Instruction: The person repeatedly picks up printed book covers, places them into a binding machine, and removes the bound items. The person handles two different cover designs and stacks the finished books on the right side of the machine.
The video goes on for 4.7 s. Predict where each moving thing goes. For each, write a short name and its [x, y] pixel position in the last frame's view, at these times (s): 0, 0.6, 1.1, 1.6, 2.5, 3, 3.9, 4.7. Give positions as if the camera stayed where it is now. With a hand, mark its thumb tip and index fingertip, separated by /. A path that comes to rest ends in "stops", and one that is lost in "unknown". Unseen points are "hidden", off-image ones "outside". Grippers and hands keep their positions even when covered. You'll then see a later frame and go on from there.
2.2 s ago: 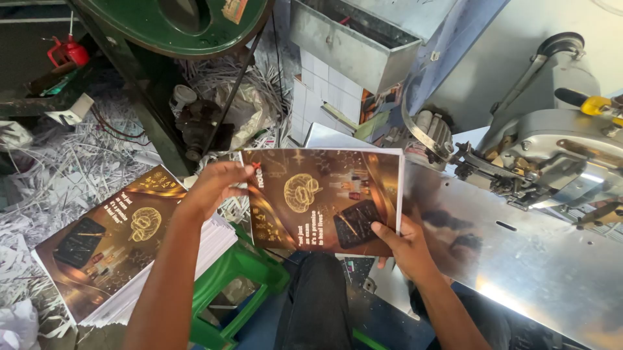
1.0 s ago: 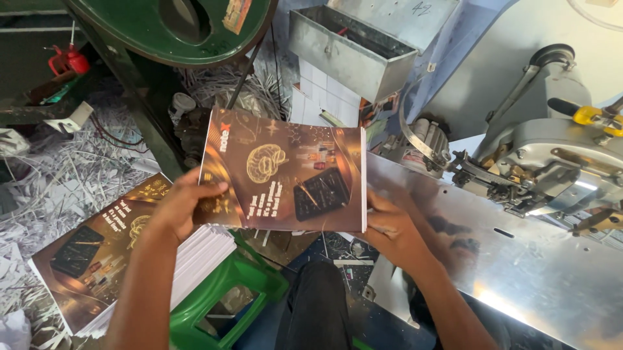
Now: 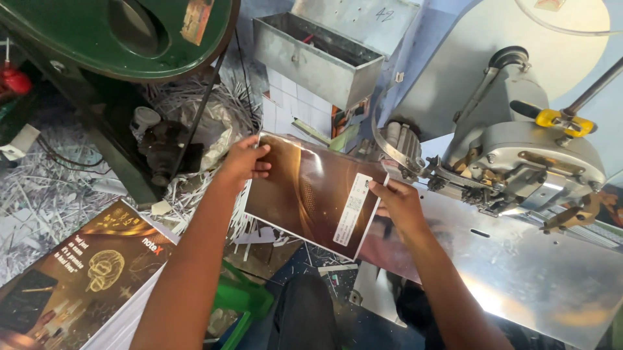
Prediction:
brown notebook with gold brain cover: [313, 196] [334, 203] [358, 216] [401, 230] [429, 238] [433, 241] [475, 256] [531, 279]
left hand: [267, 148]/[260, 138] [291, 154]/[280, 157] [314, 167]/[300, 171] [355, 180]/[342, 185] [383, 188]/[367, 191] [386, 189]/[370, 192] [421, 214]/[427, 195] [464, 236]/[478, 216]
right hand: [373, 184]/[369, 179] [389, 193]/[392, 208] [423, 207]/[429, 224] [472, 222]/[474, 225] [500, 235]/[516, 213] [505, 238]/[520, 217] [552, 256]/[566, 231] [516, 246]/[532, 223]

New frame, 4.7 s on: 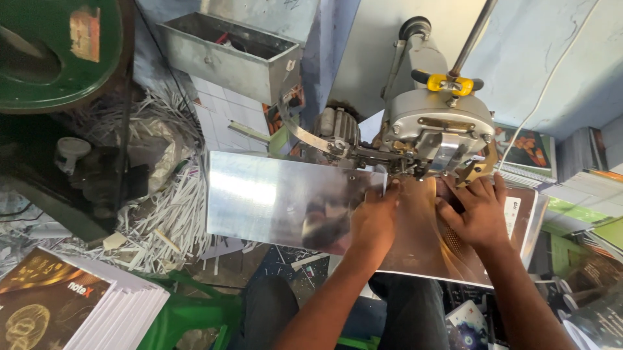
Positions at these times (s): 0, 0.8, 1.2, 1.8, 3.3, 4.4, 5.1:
brown notebook with gold brain cover: [453, 231] [456, 230] [490, 231] [599, 241] [549, 247] outside outside
left hand: [390, 206]/[399, 184] [400, 212]/[402, 183] [465, 239]/[449, 222] [582, 213]/[583, 231] [490, 215]/[492, 221] [497, 230]/[491, 223] [481, 241]/[475, 228]
right hand: [438, 204]/[449, 179] [463, 211]/[462, 189] [512, 214]/[513, 174] outside [572, 306]/[574, 300] [601, 334]/[586, 338] [556, 255]/[562, 245]

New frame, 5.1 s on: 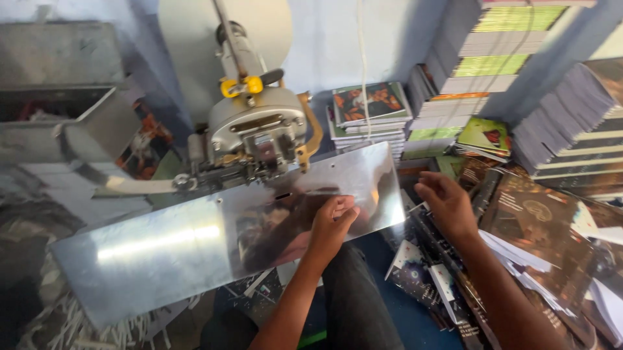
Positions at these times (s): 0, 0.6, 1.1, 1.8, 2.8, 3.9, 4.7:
left hand: [356, 210]/[353, 198] [242, 240]/[236, 225] [144, 284]/[129, 267] outside outside outside outside
right hand: [421, 191]/[425, 179] [263, 234]/[249, 214] [162, 251]/[136, 219] [144, 260]/[124, 220] [141, 264]/[121, 224] [146, 261]/[125, 220] [123, 305]/[116, 288]

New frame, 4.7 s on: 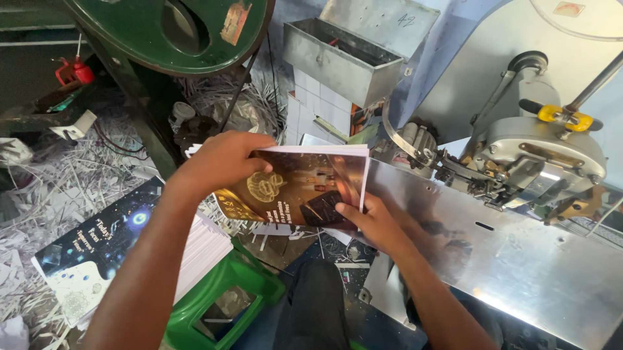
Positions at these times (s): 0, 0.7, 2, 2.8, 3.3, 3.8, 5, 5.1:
brown notebook with gold brain cover: [287, 187] [321, 186] [276, 174] [336, 174] [346, 184] [352, 187] [443, 221] [451, 223]
left hand: [268, 170]/[273, 155] [269, 165]/[258, 154] [217, 184]/[220, 178] [286, 133]/[290, 127] [305, 147]/[297, 147] [309, 150]/[297, 150] [389, 177]/[374, 179] [395, 180]/[379, 181]
right hand: [341, 208]/[337, 193] [371, 206]/[365, 197] [342, 229]/[336, 215] [388, 177]/[382, 174] [401, 182]/[403, 197] [404, 186]/[407, 200] [502, 223]/[501, 236] [510, 225]/[512, 238]

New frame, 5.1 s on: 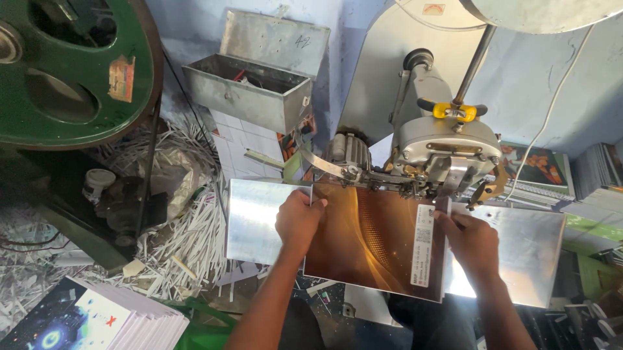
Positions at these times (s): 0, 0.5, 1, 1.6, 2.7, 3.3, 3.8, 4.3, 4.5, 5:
brown notebook with gold brain cover: [376, 241] [379, 239] [384, 241] [422, 243] [472, 251] [475, 248] [474, 252] [480, 250] [506, 248] [620, 251]
left hand: [324, 202]/[311, 208] [330, 203]/[317, 210] [329, 205]/[317, 200] [364, 220]/[365, 202] [405, 226]/[413, 206] [406, 231]/[413, 206] [411, 237]/[419, 214] [421, 232]/[423, 205] [444, 247]/[438, 216] [585, 221]/[565, 257]
right hand: [437, 215]/[444, 225] [441, 219]/[447, 194] [443, 222]/[448, 196] [485, 226]/[491, 201] [534, 230]/[539, 208] [448, 220]/[449, 197] [453, 225]/[452, 200] [486, 235]/[481, 198] [510, 228]/[502, 195] [621, 244]/outside

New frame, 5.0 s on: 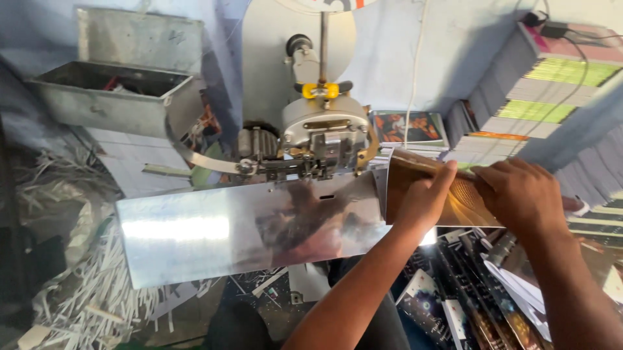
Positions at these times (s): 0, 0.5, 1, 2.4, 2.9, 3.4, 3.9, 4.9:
brown notebook with gold brain cover: [462, 192] [498, 178] [441, 214] [611, 226] [549, 261] stops
left hand: [451, 169]/[446, 202] [460, 173]/[474, 183] [402, 199]/[409, 203] [402, 196]/[397, 188] [398, 197]/[394, 190] [399, 202]/[395, 191] [370, 212]/[364, 199] [189, 250]/[177, 236]
right hand: [478, 182]/[478, 173] [528, 229]/[539, 207] [492, 258]/[482, 246] [614, 271]/[615, 271] [529, 275]/[524, 282] [537, 212]/[542, 212] [439, 193]/[452, 171] [268, 227]/[260, 200]

